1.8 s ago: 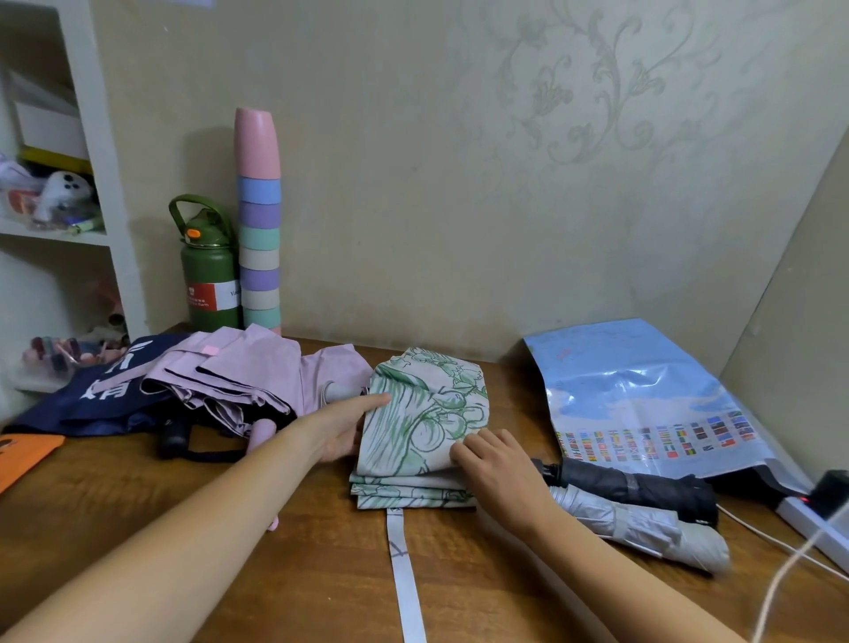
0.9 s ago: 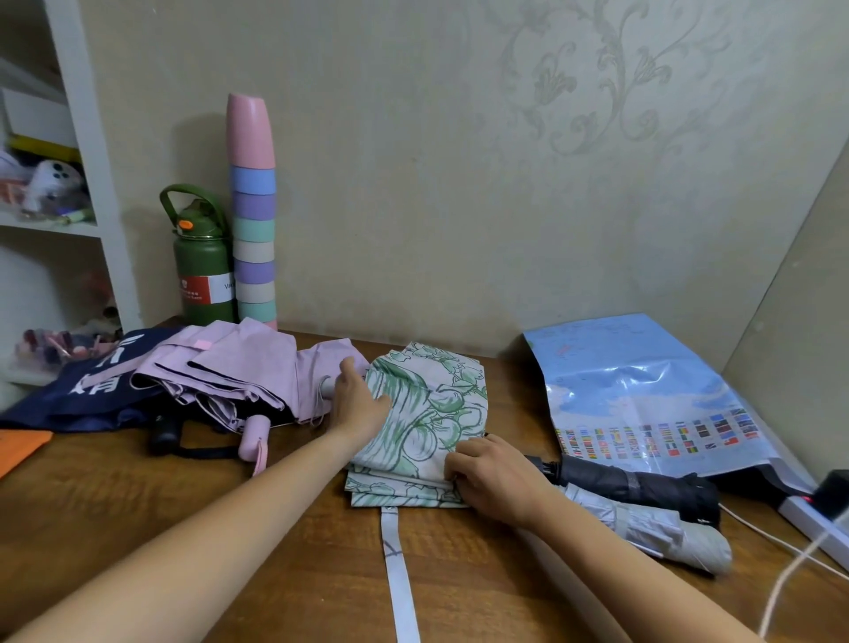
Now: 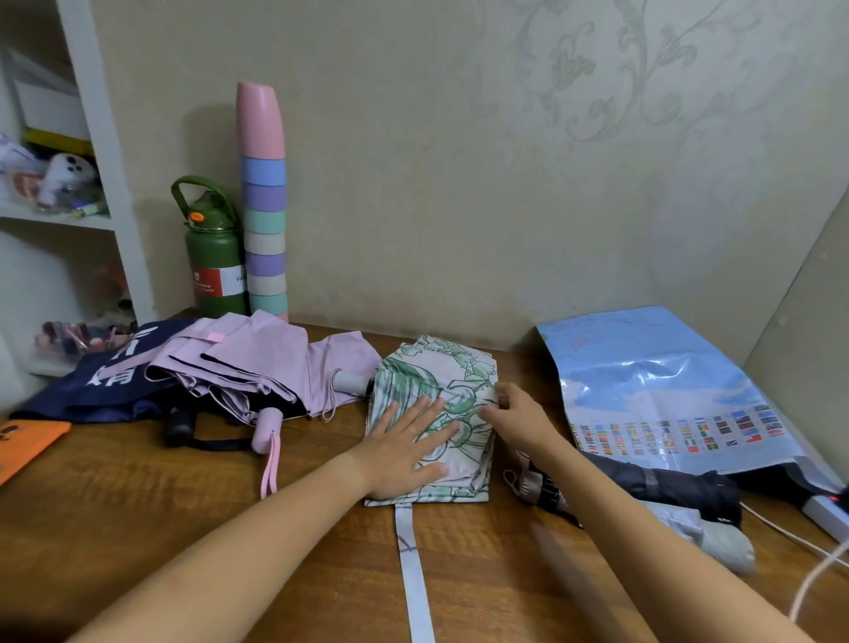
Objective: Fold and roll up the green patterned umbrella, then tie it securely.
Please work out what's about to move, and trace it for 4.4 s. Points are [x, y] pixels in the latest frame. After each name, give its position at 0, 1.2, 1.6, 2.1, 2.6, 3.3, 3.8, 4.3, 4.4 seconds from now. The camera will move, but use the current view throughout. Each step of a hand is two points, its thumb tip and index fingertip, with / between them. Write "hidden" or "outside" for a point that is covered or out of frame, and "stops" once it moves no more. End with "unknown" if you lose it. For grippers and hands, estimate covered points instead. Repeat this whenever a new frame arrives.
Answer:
left hand: [445, 463]/[457, 419] [369, 369]/[402, 377] [395, 390]/[377, 384] [393, 400]/[380, 398] [391, 396]/[363, 381] [438, 421]/[450, 396] [448, 454]/[453, 407] stops
right hand: [481, 410]/[491, 391] [457, 436]/[469, 399] [472, 448]/[468, 439] [474, 448]/[464, 440] [479, 455]/[469, 463] [465, 467]/[428, 459] [494, 404]/[497, 386] [480, 369]/[483, 378] [480, 364]/[484, 371]

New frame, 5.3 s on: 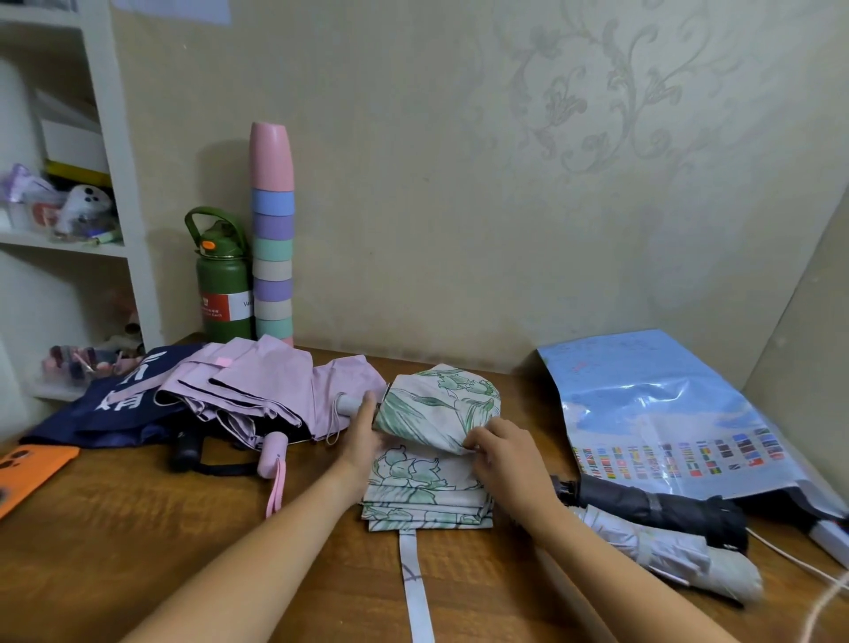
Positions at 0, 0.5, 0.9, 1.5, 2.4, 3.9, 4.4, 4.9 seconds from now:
left hand: [379, 392]/[405, 405] [403, 413]/[385, 420] [389, 430]/[379, 417] [447, 462]/[449, 414] [448, 468]/[444, 418] [399, 391]/[397, 403] [389, 412]/[378, 401] [432, 441]/[435, 402]
right hand: [480, 463]/[470, 450] [483, 465]/[468, 441] [477, 474]/[479, 469] [490, 430]/[487, 434] [458, 427]/[462, 396] [482, 454]/[480, 454] [474, 463]/[466, 456] [467, 471]/[475, 479]

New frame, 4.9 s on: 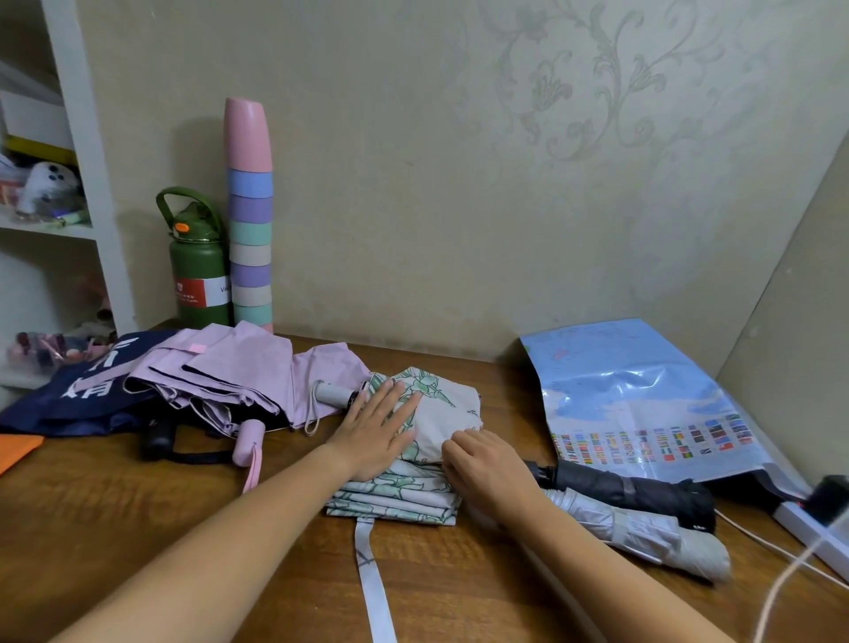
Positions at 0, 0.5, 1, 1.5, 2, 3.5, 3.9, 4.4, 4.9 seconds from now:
left hand: [413, 428]/[416, 390] [422, 452]/[414, 395] [422, 455]/[413, 395] [419, 446]/[409, 400] [378, 430]/[407, 396] [379, 424]/[385, 404] [373, 422]/[377, 415] [382, 448]/[404, 415] [380, 448]/[395, 410]
right hand: [446, 457]/[455, 465] [473, 406]/[478, 401] [456, 390]/[478, 385] [455, 412]/[450, 408] [442, 435]/[433, 433] [456, 400]/[456, 407] [444, 426]/[448, 418] [447, 415]/[453, 410] [447, 420]/[446, 406]

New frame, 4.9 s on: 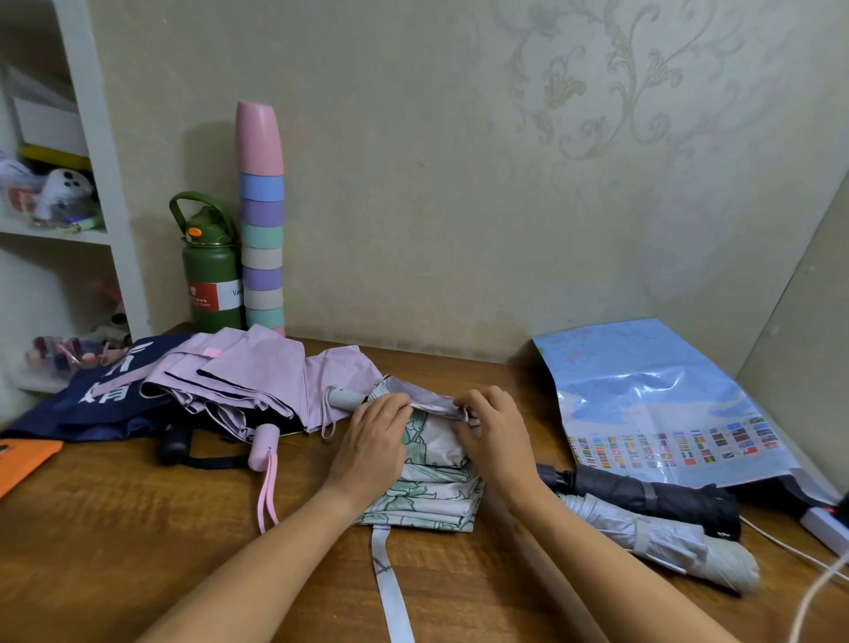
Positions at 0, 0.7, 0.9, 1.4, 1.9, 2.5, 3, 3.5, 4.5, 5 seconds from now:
green patterned umbrella: [426, 452] [424, 453] [423, 453] [421, 454] [417, 456] [412, 463] [412, 465] [412, 469] [395, 472] [396, 474]
left hand: [394, 452]/[409, 414] [399, 442]/[404, 428] [404, 452]/[415, 407] [396, 450]/[402, 449] [404, 454]/[402, 457] [418, 427]/[424, 395] [401, 448]/[413, 404] [397, 465]/[406, 420] [378, 482]/[386, 453] [368, 470]/[371, 442]
right hand: [462, 424]/[461, 410] [462, 440]/[459, 434] [454, 449]/[454, 448] [457, 457]/[448, 461] [423, 423]/[439, 404] [413, 462]/[438, 398] [415, 466]/[440, 424] [416, 471]/[442, 434] [413, 476]/[406, 429] [408, 486]/[406, 429]

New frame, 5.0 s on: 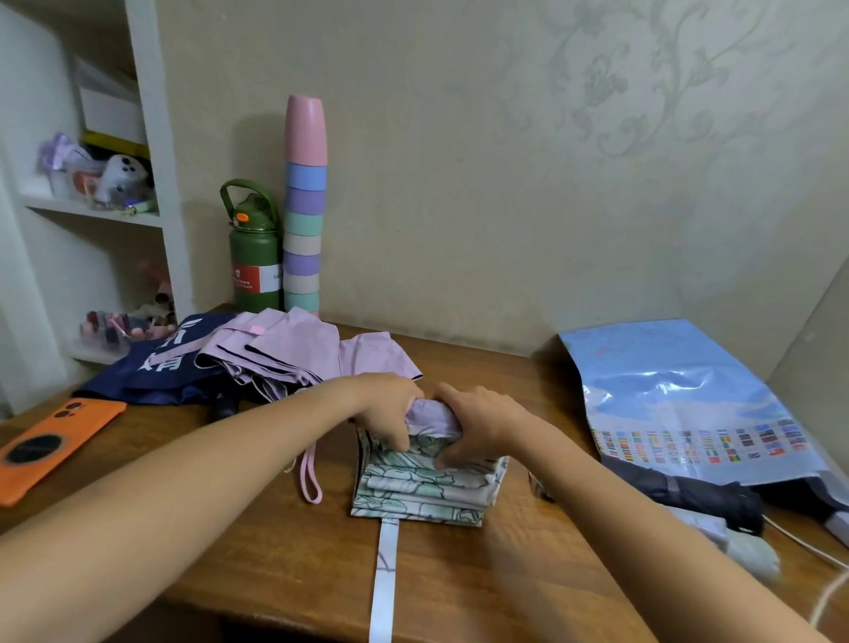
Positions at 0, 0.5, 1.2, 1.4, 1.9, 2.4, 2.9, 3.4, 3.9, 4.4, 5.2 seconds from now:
green patterned umbrella: [427, 451] [441, 457] [424, 434] [430, 435] [431, 433] [443, 453] [428, 450] [429, 456] [448, 416] [447, 390] [445, 409]
left hand: [402, 445]/[404, 420] [419, 475]/[428, 416] [409, 462]/[417, 442] [420, 464]/[423, 422] [407, 452]/[415, 428] [414, 491]/[433, 440] [426, 444]/[414, 463] [448, 432]/[426, 464] [376, 359]/[381, 358] [427, 382]/[443, 393] [435, 372]/[411, 374]
right hand: [439, 462]/[438, 410] [452, 466]/[460, 442] [451, 457]/[445, 401] [455, 462]/[455, 426] [448, 470]/[444, 404] [461, 484]/[463, 474] [447, 487]/[456, 454] [446, 488]/[453, 466] [447, 425]/[457, 441] [449, 383]/[433, 412] [435, 408]/[443, 423]

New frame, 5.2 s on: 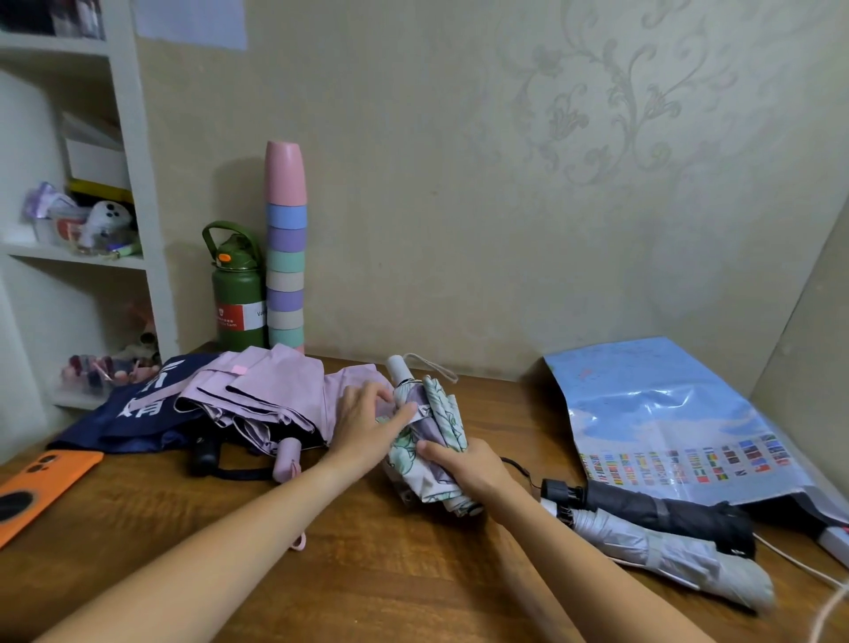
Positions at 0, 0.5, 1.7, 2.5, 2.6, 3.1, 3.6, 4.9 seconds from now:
green patterned umbrella: [428, 441] [428, 453] [429, 459] [422, 456] [422, 457] [440, 460] [435, 452] [456, 440]
left hand: [417, 404]/[394, 407] [409, 432]/[409, 442] [426, 441]/[385, 429] [411, 434]/[381, 424] [417, 427]/[387, 418] [385, 423]/[384, 436] [408, 371]/[423, 379] [408, 546]/[410, 549]
right hand: [418, 442]/[428, 456] [446, 420]/[439, 467] [458, 427]/[449, 441] [421, 429]/[431, 458] [403, 428]/[418, 459] [428, 492]/[444, 457] [451, 499]/[443, 453] [437, 471]/[470, 450]

